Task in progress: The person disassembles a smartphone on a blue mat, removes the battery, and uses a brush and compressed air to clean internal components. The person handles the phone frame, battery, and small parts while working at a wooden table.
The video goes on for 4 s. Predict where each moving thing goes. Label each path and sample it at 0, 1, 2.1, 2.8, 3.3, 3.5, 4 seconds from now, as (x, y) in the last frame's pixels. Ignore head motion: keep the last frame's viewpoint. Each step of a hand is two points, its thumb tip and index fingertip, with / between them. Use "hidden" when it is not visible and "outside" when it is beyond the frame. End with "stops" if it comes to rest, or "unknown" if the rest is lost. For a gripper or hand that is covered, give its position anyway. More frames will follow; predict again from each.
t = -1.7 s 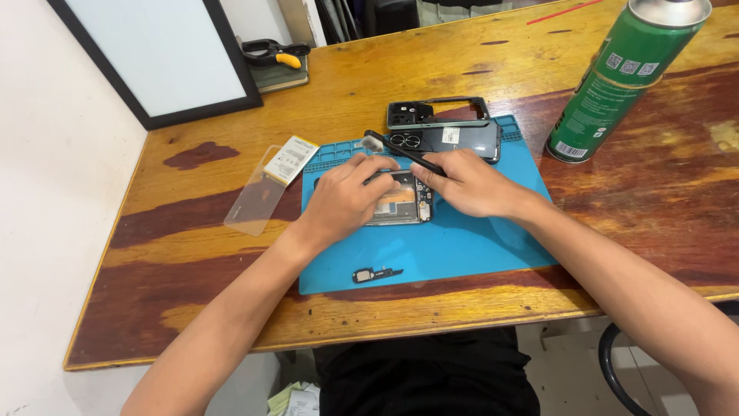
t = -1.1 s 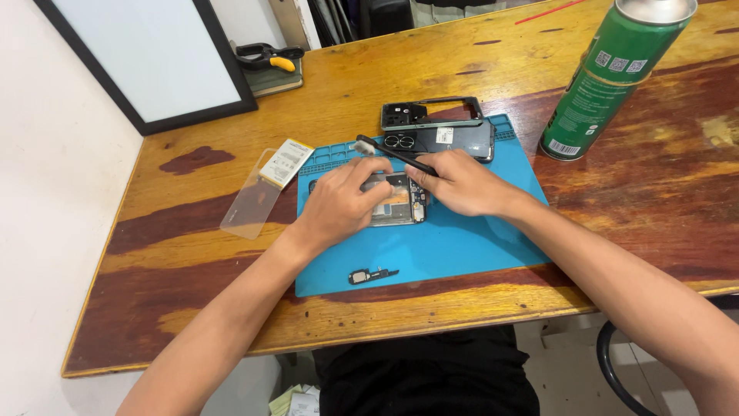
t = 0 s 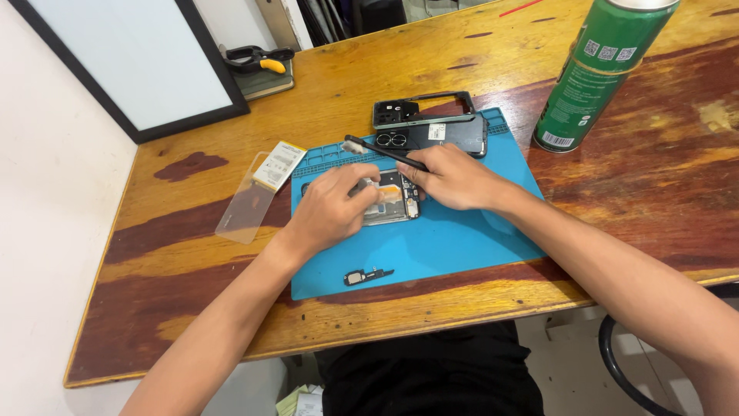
black cleaning brush: (390, 155) (396, 154) (413, 153) (435, 178) stops
green spray can with red straw: (597, 72) (597, 72) (597, 72) (596, 72) (545, 94) (495, 110) (495, 108)
opened smartphone body: (373, 199) (373, 202) (373, 202) (368, 214) stops
left hand: (374, 195)/(372, 195) (368, 220)/(377, 210) (375, 223)/(375, 217) (377, 234)/(371, 226) stops
right hand: (400, 167)/(407, 179) (403, 165)/(428, 170) (419, 169)/(431, 167) outside (560, 22)/(557, 51) (452, 109)/(468, 95) (458, 104)/(475, 90)

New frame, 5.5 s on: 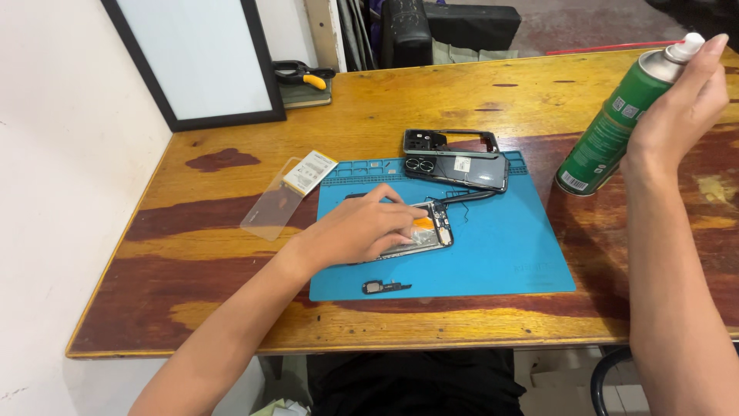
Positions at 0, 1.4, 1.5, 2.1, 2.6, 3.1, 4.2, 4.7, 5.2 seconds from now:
black cleaning brush: (464, 198) (454, 174) (474, 184) (453, 198) (453, 202) (444, 207) (452, 199) stops
right hand: (715, 61)/(660, 77) (474, 176)/(484, 168) (485, 174)/(495, 173) (467, 187)/(484, 184) (468, 197)/(484, 190) (456, 201)/(480, 195) (467, 192)/(487, 188) stops

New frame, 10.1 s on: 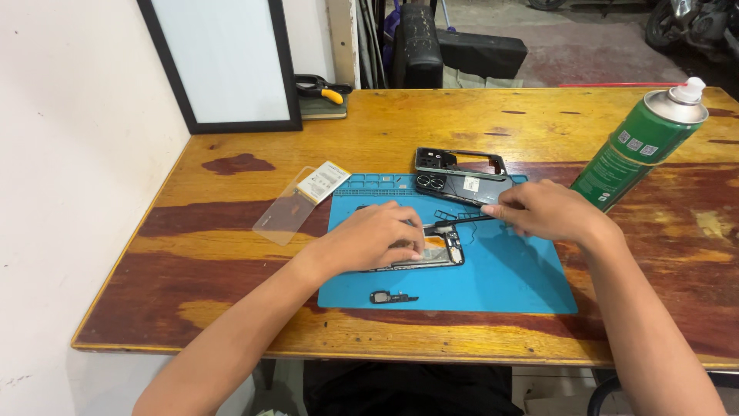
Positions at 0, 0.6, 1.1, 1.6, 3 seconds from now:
black cleaning brush: (471, 220) (463, 220) (464, 220) (463, 217) (450, 215)
right hand: (487, 212)/(504, 217) (472, 220)/(490, 181) (467, 238)/(478, 181) (467, 231)/(469, 161) (490, 216)/(477, 192)

